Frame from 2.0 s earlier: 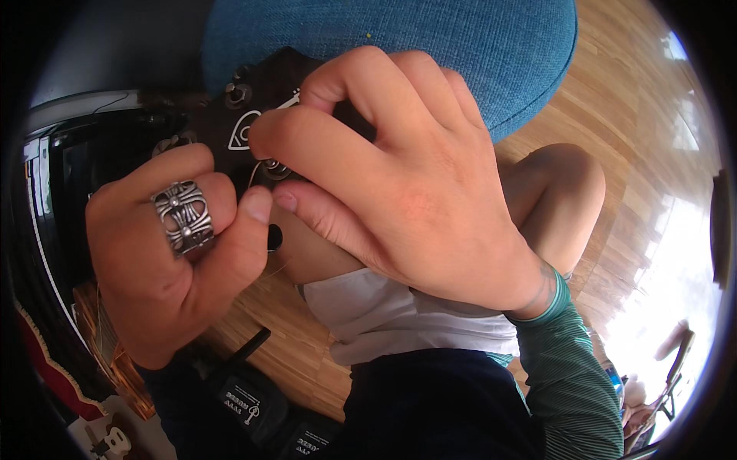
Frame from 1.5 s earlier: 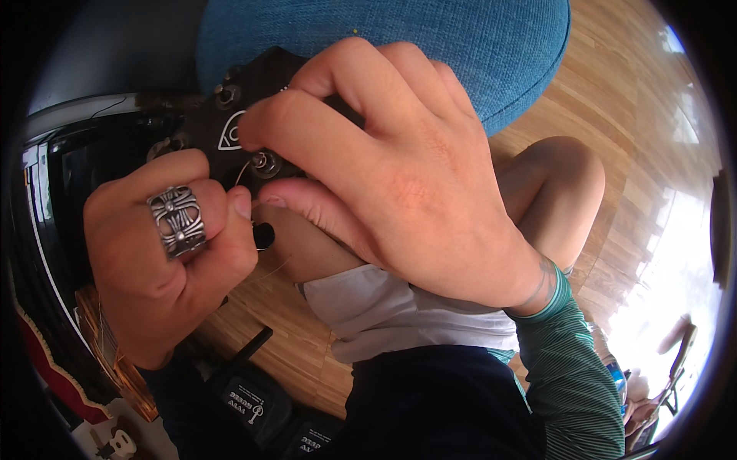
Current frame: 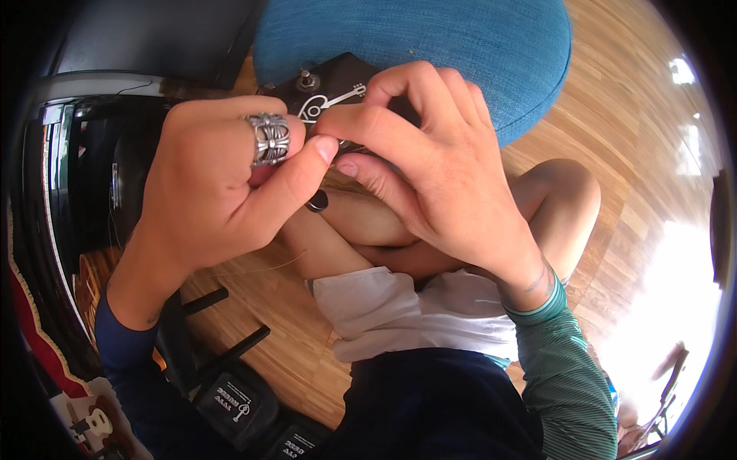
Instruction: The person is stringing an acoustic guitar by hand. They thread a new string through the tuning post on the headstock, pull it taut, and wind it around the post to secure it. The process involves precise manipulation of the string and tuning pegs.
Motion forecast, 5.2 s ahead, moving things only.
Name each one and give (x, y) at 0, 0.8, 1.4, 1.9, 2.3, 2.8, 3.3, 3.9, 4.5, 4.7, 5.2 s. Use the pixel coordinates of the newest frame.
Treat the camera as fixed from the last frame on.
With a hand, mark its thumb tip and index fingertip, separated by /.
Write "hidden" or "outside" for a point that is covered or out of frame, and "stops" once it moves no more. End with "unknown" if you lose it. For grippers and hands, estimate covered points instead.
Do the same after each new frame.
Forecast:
acoustic guitar with black headstock: (302, 109) (292, 121) (300, 112) (302, 117) (310, 117) (308, 118) (307, 116) (311, 112) (350, 117) (353, 111) (351, 110)
bronze guitar string: (337, 151) (284, 150) (291, 157) (288, 165) (294, 164) (291, 166) (291, 165) (302, 162) (216, 282) (221, 280) (328, 153)
chrome tuning peg: hidden hidden hidden (364, 175) (370, 173) (366, 175) (366, 174) (373, 172) (365, 180) (375, 176) (382, 170)
left hand: (316, 142)/(263, 173) (254, 123)/(242, 157) (242, 146)/(306, 125) (255, 149)/(310, 143) (259, 141)/(321, 138) (258, 144)/(315, 144) (261, 144)/(318, 144) (274, 135)/(328, 136) (291, 140)/(326, 132) (290, 140)/(325, 132) (287, 134)/(314, 134)
right hand: (349, 163)/(336, 129) (350, 163)/(343, 139) (359, 167)/(359, 111) (379, 198)/(400, 175) (401, 152)/(334, 239) (371, 163)/(361, 236) (399, 135)/(358, 243) (394, 145)/(350, 239) (400, 160)/(385, 236) (403, 163)/(396, 224) (375, 173)/(374, 185)

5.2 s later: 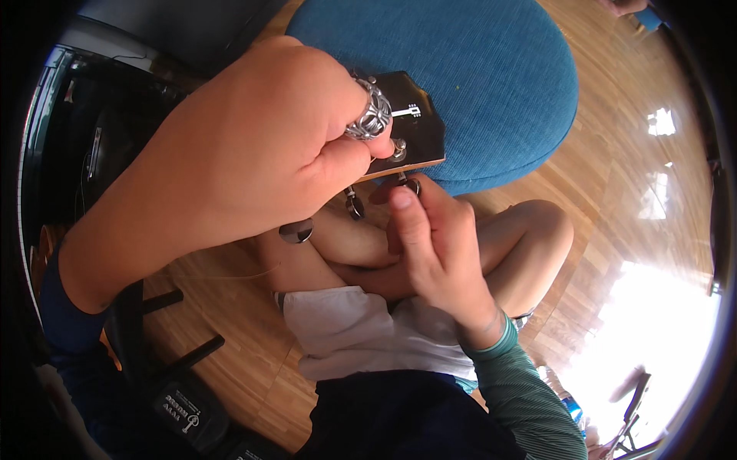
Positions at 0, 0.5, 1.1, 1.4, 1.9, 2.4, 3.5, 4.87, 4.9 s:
acoustic guitar with black headstock: (405, 124) (381, 124) (370, 120) (368, 119) (370, 118) (372, 120) (382, 122) (373, 121) (374, 120)
bronze guitar string: (373, 160) (358, 165) (353, 163) (352, 162) (351, 160) (351, 167) stops
chrome tuning peg: (409, 187) (403, 185) (405, 191) (401, 190) (400, 187) (406, 185) (404, 187) (393, 189) (395, 188)
left hand: (336, 131)/(361, 139) (326, 130)/(364, 142) (318, 131)/(358, 146) (315, 127)/(354, 143) (322, 125)/(362, 149) (328, 126)/(349, 147) (349, 136)/(368, 155) (338, 133)/(367, 156) (338, 133)/(369, 156)
right hand: (407, 189)/(391, 201) (403, 175)/(388, 224) (411, 191)/(400, 256) (414, 177)/(416, 230) (384, 194)/(395, 221) (412, 178)/(393, 234) (435, 168)/(388, 227) (373, 193)/(388, 207) (379, 193)/(386, 211)

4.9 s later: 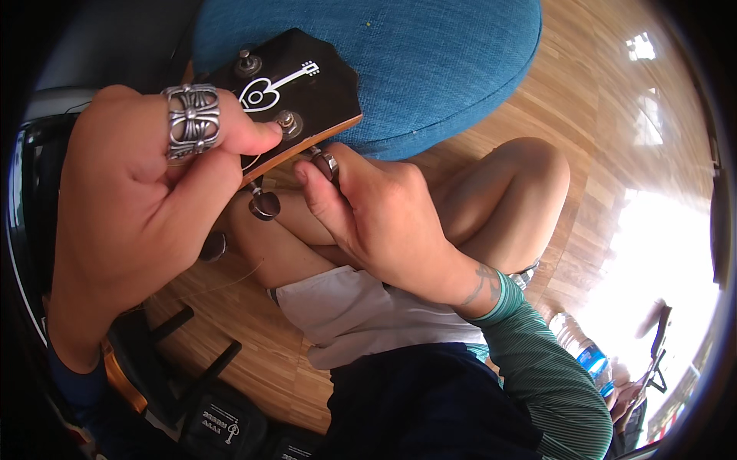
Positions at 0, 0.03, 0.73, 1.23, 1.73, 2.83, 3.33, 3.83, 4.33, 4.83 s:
bronze guitar string: (251, 163) (250, 164) (254, 159) (247, 162) (234, 168) (232, 274) (233, 277) (235, 279) (237, 270) (238, 253)
left hand: (220, 131)/(259, 145) (220, 131)/(260, 145) (228, 126)/(269, 140) (223, 140)/(264, 148) (192, 171)/(258, 150) (191, 142)/(261, 134) (213, 166)/(263, 146) (230, 165)/(268, 135) (231, 168)/(270, 126) (232, 170)/(271, 127)
right hand: (296, 179)/(331, 187) (299, 180)/(328, 192) (345, 126)/(317, 222) (315, 162)/(314, 213) (304, 171)/(335, 185) (302, 182)/(334, 187) (308, 170)/(342, 184) (311, 171)/(320, 176) (316, 160)/(328, 206) (308, 170)/(334, 200)

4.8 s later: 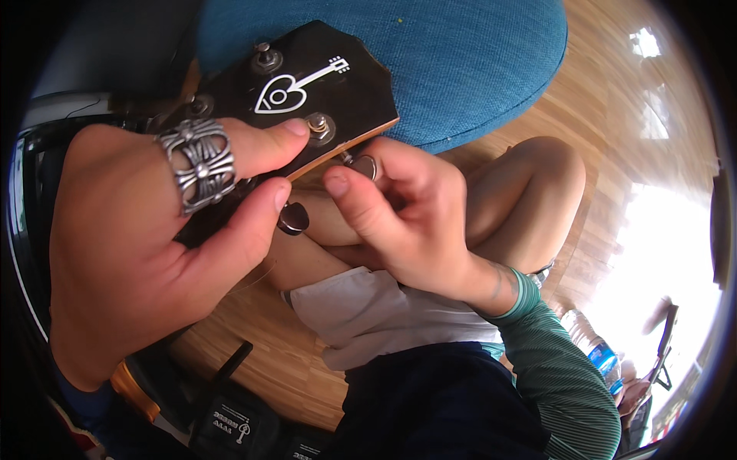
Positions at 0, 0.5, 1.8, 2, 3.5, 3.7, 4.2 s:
acoustic guitar with black headstock: (265, 108) (266, 117) (266, 118) (293, 90) (310, 98) (262, 115) (274, 104)
bronze guitar string: (263, 276) (294, 139) hidden hidden (209, 341) (280, 159) (287, 152)
chrome tuning peg: (363, 168) (357, 181) hidden hidden (364, 169) (364, 169) (353, 182)
left hand: (250, 183)/(294, 135) (256, 187)/(281, 152) (287, 112)/(283, 105) (285, 91)/(279, 82) (277, 147)/(257, 150) (243, 173)/(231, 188) (252, 168)/(236, 186)
right hand: (333, 180)/(360, 210) (370, 141)/(354, 277) (304, 148)/(314, 107) (302, 126)/(300, 84) (463, 167)/(454, 182) (394, 181)/(359, 262) (365, 159)/(361, 270)

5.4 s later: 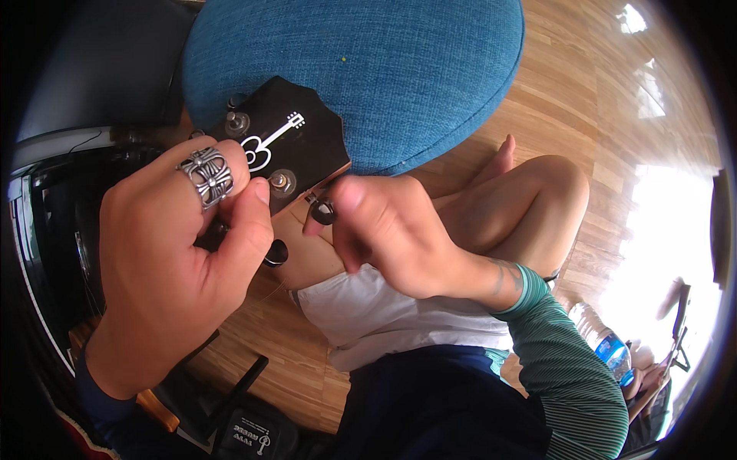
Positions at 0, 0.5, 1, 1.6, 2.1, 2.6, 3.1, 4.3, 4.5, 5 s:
chrome tuning peg: (324, 210) (325, 209) (327, 202) (319, 198) (319, 212) (322, 209) (312, 200) (323, 210) stops
left hand: (242, 177)/(225, 213) (246, 178)/(233, 207) (245, 180)/(232, 211) (257, 174)/(238, 207) (239, 155)/(215, 209) (241, 157)/(213, 213) (246, 162)/(226, 204) (247, 172)/(233, 204) (242, 175)/(231, 207) (240, 174)/(229, 206)
right hand: (327, 205)/(342, 245) (310, 229)/(337, 240) (316, 203)/(318, 271) (320, 201)/(331, 266) (332, 168)/(299, 261) (338, 180)/(326, 243) (316, 206)/(295, 219) (330, 188)/(331, 257) (313, 227)/(342, 237) (340, 179)/(333, 259)

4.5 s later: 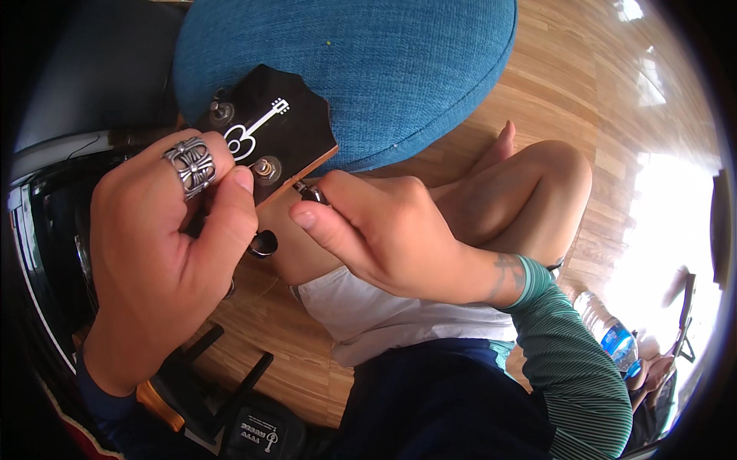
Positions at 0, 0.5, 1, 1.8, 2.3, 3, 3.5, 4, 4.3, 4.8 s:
acoustic guitar with black headstock: (240, 145) (238, 147) (247, 144) (252, 177) (221, 170) (210, 176) (213, 173) (220, 171) stops
bronze guitar string: (252, 167) (250, 164) (249, 157) (236, 179) (206, 218) (187, 215) (201, 198) stops
chrome tuning peg: (312, 195) (311, 196) (311, 198) (311, 198) (311, 198) (311, 198) (330, 190) (321, 191) stops
left hand: (227, 166)/(217, 199) (225, 165)/(215, 198) (229, 161)/(217, 198) (196, 165)/(203, 162) (172, 213)/(199, 198) (151, 210)/(178, 186) (172, 210)/(154, 258) (176, 216)/(148, 270) stops
right hand: (302, 216)/(336, 227) (331, 167)/(324, 250) (442, 392)/(437, 359) (294, 203)/(273, 144) (302, 191)/(284, 129) (370, 211)/(386, 196) (353, 176)/(322, 243) (344, 163)/(313, 240) (313, 201)/(343, 222) (306, 211)/(335, 222)

